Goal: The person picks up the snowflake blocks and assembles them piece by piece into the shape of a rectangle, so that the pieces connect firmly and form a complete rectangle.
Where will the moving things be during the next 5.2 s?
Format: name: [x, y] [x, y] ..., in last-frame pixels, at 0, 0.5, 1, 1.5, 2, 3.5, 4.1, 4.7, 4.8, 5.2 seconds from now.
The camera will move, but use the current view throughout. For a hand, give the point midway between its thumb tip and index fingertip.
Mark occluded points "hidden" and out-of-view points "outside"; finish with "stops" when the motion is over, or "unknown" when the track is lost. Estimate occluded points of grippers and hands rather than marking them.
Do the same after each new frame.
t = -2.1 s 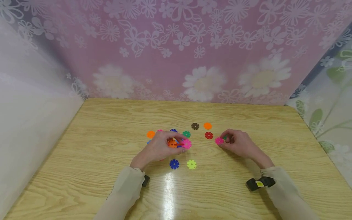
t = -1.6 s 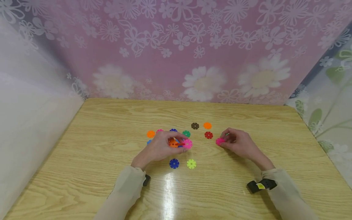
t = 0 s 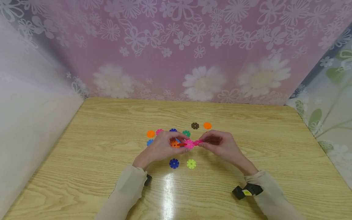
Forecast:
left hand: [194, 146] [194, 145] [195, 145] [194, 144] [191, 142] stops
right hand: [206, 143] [205, 143] [205, 143] [203, 142] [207, 139] [203, 139] [215, 134] [230, 133] [230, 134] [230, 136]

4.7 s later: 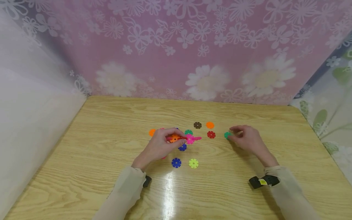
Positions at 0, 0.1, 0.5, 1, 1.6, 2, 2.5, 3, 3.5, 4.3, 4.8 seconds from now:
green snowflake block: [228, 135] [228, 135] [228, 136] [226, 137] [218, 139] [213, 139] [209, 140] [207, 141] [206, 141] [204, 139] [205, 138]
right hand: [233, 133] [233, 134] [233, 136] [231, 136] [224, 137] [220, 138] [216, 138] [214, 139] [213, 138] [211, 136] [213, 135]

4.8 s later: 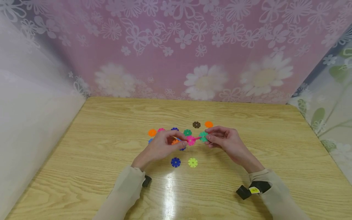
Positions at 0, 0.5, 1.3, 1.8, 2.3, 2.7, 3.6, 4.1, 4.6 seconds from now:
multicolored snowflake block chain: [177, 142] [181, 151] [181, 165] [177, 162] [178, 159] [178, 158] [178, 158] [180, 159] [181, 160]
pink snowflake block: [197, 138] [197, 140] [189, 148] [184, 141] stops
green snowflake block: [203, 137] [203, 136] [193, 141] [187, 134] [183, 132] [182, 131] [182, 131] stops
yellow snowflake block: [193, 163] [193, 163] [193, 163] [193, 163] [193, 163] [192, 162] [197, 141] [192, 133] [193, 133]
left hand: [192, 143] [193, 142] [196, 142] [189, 138] [186, 134] [185, 133] [185, 133] stops
right hand: [211, 134] [211, 134] [200, 137] [203, 139] [201, 157] [198, 162] [204, 143] [201, 135] [200, 135]

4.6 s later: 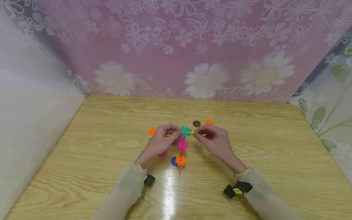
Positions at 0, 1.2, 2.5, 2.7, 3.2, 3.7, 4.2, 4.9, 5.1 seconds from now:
right hand: [200, 134] [198, 135] [203, 132] [206, 132] [213, 130] [216, 132] [215, 133] [216, 132] [213, 132]

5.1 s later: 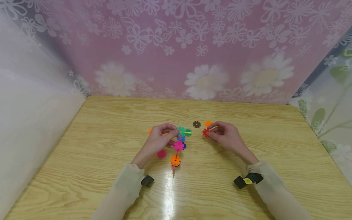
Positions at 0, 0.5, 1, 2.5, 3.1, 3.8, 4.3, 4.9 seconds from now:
red snowflake block: [206, 133] [201, 131] [197, 131] [194, 131] [192, 130] stops
right hand: [213, 132] [208, 130] [204, 130] [202, 129] [200, 129] [200, 128] [203, 127] [213, 122]

